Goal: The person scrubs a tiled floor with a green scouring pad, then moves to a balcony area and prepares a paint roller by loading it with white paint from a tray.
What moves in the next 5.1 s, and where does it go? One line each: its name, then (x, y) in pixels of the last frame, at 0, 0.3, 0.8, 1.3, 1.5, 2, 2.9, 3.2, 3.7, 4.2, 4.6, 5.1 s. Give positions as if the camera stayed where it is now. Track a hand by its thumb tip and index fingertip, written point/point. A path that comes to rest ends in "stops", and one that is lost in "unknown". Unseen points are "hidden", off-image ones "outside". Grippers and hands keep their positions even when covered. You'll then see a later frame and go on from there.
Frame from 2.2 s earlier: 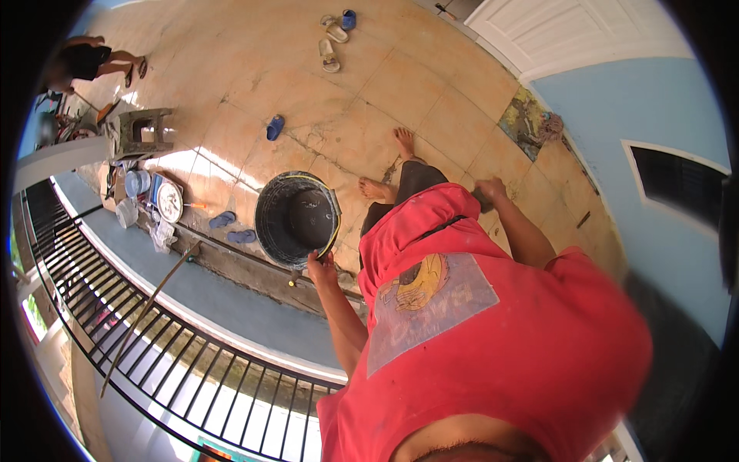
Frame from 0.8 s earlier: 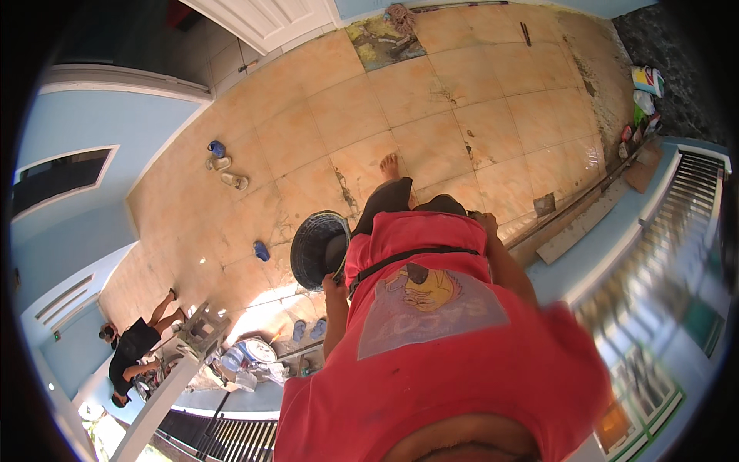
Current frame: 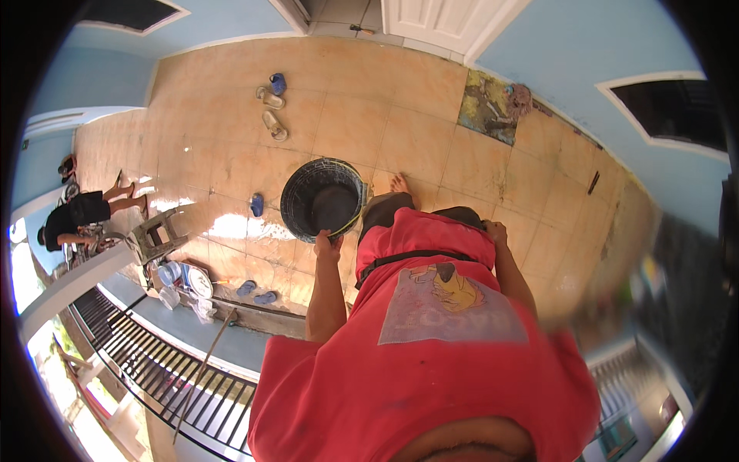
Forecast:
black bucket: (323, 201) (326, 205) (344, 239) (375, 254) (368, 248) (241, 196) (196, 134) (184, 140) (155, 155) (150, 170) (156, 212) (156, 212)
grey-green scouring rag: (471, 212) (477, 175) (416, 113) (350, 59) (323, 74) hidden hidden hidden hidden hidden hidden hidden
cement-stained plastic stool: (156, 237) (156, 237) (156, 237) (156, 237) (156, 237) (156, 237) (156, 237) (156, 237) (156, 237) (156, 238) (151, 237) (176, 237)
left hand: (328, 229)/(328, 229) (330, 230)/(331, 229) (350, 243)/(354, 245) (369, 241)/(371, 235) (360, 236)/(363, 231) (227, 203)/(231, 204) (237, 258)/(247, 257) (208, 231)/(216, 229) (163, 247)/(170, 245) (162, 238)/(165, 230) (162, 240)/(162, 236) (194, 241)/(197, 237)
right hand: (483, 220)/(487, 227) (473, 169)/(477, 171) (430, 109)/(437, 111) (345, 58)/(348, 54) (316, 64)/(320, 61) (219, 148)/(236, 144) (178, 130)/(184, 129) (171, 133)/(176, 130) (151, 147)/(154, 144) (151, 151)/(154, 149) (146, 156)/(150, 152) (167, 158)/(170, 155)

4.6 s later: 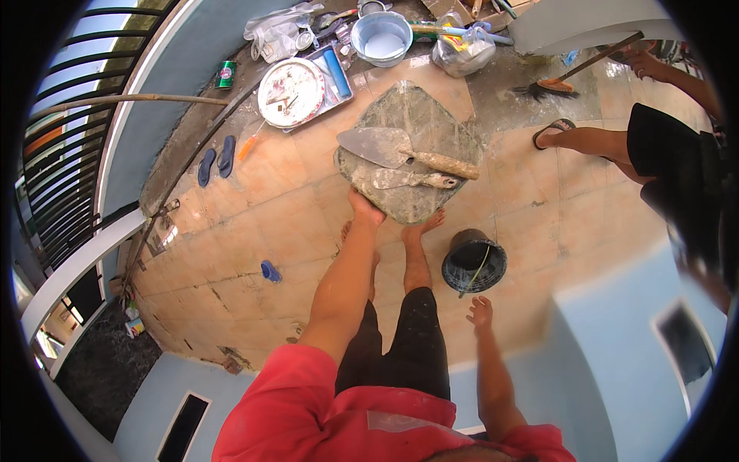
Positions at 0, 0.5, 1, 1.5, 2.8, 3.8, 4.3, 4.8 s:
cement-stained plastic stool: (409, 152) (345, 176) (330, 187) (296, 215) stops
round white paint bucket lid: (291, 94) (291, 94) (291, 94) (291, 94) (309, 79) (310, 45) outside (279, 40)
left hand: (356, 176)/(375, 166) (298, 199)/(311, 190) (294, 226)/(303, 215) (384, 250)/(384, 256) (299, 113)/(301, 119) (298, 72)/(286, 70) (315, 24)/(310, 17) (280, 62)/(270, 67)
right hand: (476, 299)/(479, 296) (457, 267)/(456, 268) (467, 207)/(468, 207) (460, 181)/(466, 178) (420, 41)/(417, 37) (450, 76)/(442, 70) (458, 85)/(453, 81) (464, 80)/(453, 71)

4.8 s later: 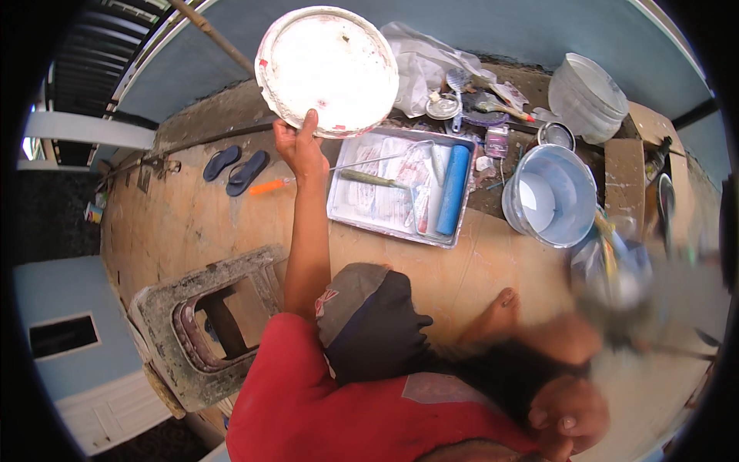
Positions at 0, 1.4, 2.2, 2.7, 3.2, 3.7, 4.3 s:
round white paint bucket lid: (327, 72) (255, 168) stops
large blue paint roller: (453, 189) (453, 189) (438, 192) (424, 142) (414, 148) (391, 145) (370, 132)
left hand: (316, 113)/(298, 111) (391, 202)/(388, 186) (386, 171)/(384, 166) (350, 165)/(346, 184) (336, 180)/(336, 202) (328, 196)/(332, 219) (372, 112)/(370, 96)
right hand: (559, 460)/(568, 421) (462, 436)/(499, 382) outside/(511, 435) outside/(540, 446) (440, 199)/(468, 142) (402, 182)/(411, 154) (372, 191)/(387, 144)

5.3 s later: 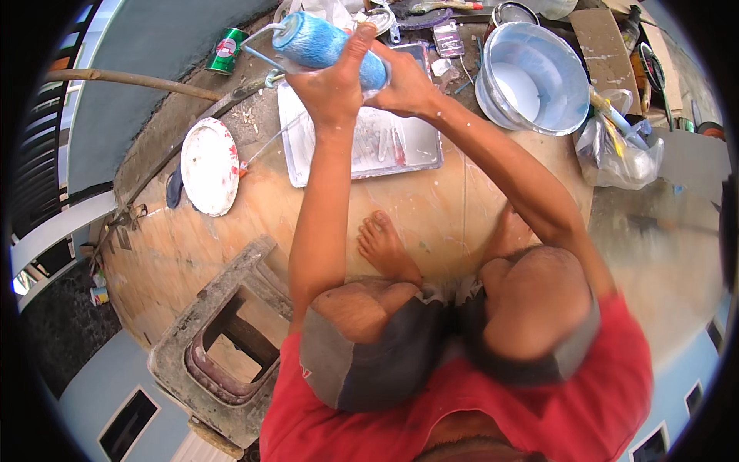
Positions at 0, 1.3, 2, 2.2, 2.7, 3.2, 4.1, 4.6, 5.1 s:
large blue paint roller: (329, 51) (338, 64) (319, 63) (307, 51) (315, 42) (331, 63) (320, 59) (313, 75) (320, 80)
left hand: (357, 29)/(332, 31) (315, 38)/(293, 9) (324, 28)/(312, 36) (310, 13)/(295, 17) (322, 11)/(319, 12) (322, 22)/(316, 22) (325, 30)/(313, 31) (320, 32)/(305, 29) (354, 58)/(328, 53)
right hand: (351, 105)/(352, 61) (364, 130)/(335, 98) (343, 111)/(352, 81) (343, 115)/(339, 68) (325, 93)/(327, 65) (337, 112)/(333, 70) (350, 108)/(360, 86) (353, 72)/(363, 46) (378, 57)/(380, 36)

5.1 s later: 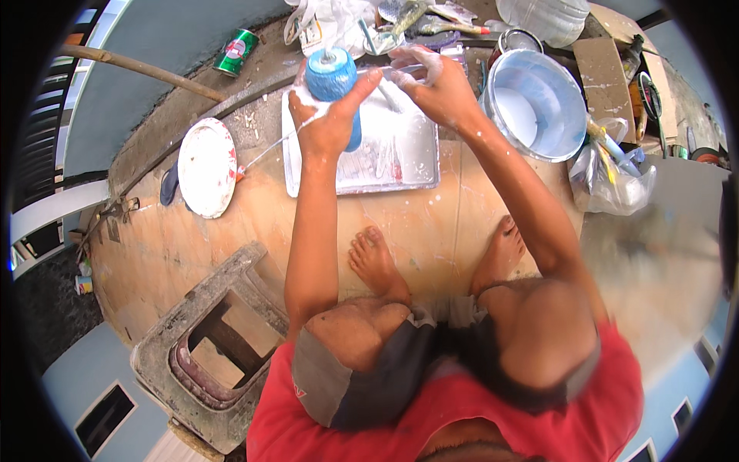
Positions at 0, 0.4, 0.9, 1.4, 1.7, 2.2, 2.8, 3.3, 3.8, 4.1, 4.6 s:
large blue paint roller: (335, 90) (333, 111) (377, 12) (394, 12) (388, 7) stops
small paint roller with orange handle: (277, 143) (277, 143) (277, 143) (277, 143) (297, 112) (278, 102) (313, 115) (328, 125) (316, 125) (323, 122) (309, 125)
left hand: (377, 73)/(348, 63) (375, 114)/(347, 86) (334, 115)/(316, 107) (374, 144)/(352, 128) (312, 127)/(304, 119) (307, 108)/(312, 110) (318, 118)/(321, 120) (321, 127)/(324, 129) (317, 125)/(320, 126) (307, 127)/(309, 129) (298, 129)/(301, 130)
right hand: (392, 74)/(395, 52) (424, 71)/(421, 44) (458, 9)/(483, 13) (446, 33)/(454, 25) (388, 92)/(394, 75) (365, 83)/(373, 80) (372, 94)/(385, 92) (365, 98)/(370, 91) (361, 100)/(373, 88) (361, 102)/(364, 98) (380, 109)/(384, 85)

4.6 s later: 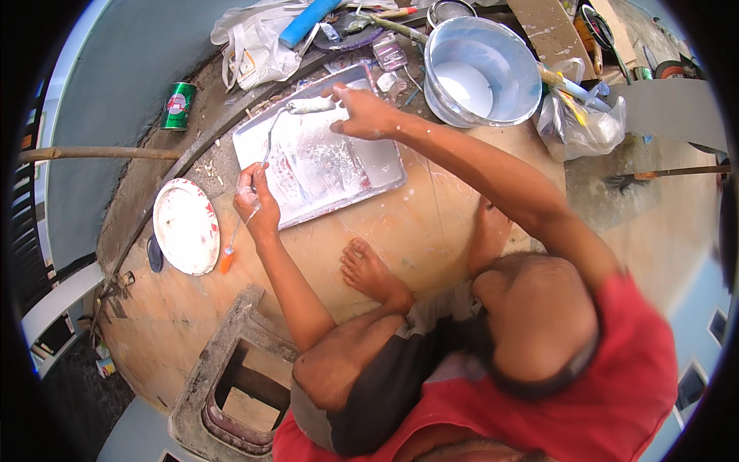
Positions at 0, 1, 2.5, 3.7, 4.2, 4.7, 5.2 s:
small paint roller with orange handle: (264, 164) (219, 172) outside (250, 157) (250, 151) (264, 184) (274, 182)
rectangular paint tray: (320, 150) (306, 146) (279, 61) (313, 175) (311, 163) (315, 154) (317, 143)
left hand: (258, 166)/(262, 166) (219, 171)/(225, 172) outside (283, 143)/(280, 140) (281, 145)/(281, 139) (298, 170)/(304, 165) (307, 167)/(316, 161)
right hand: (332, 123)/(330, 97) (395, 162)/(394, 163) (420, 167)/(410, 141) (418, 181)/(419, 171) (418, 175)/(417, 161) stops

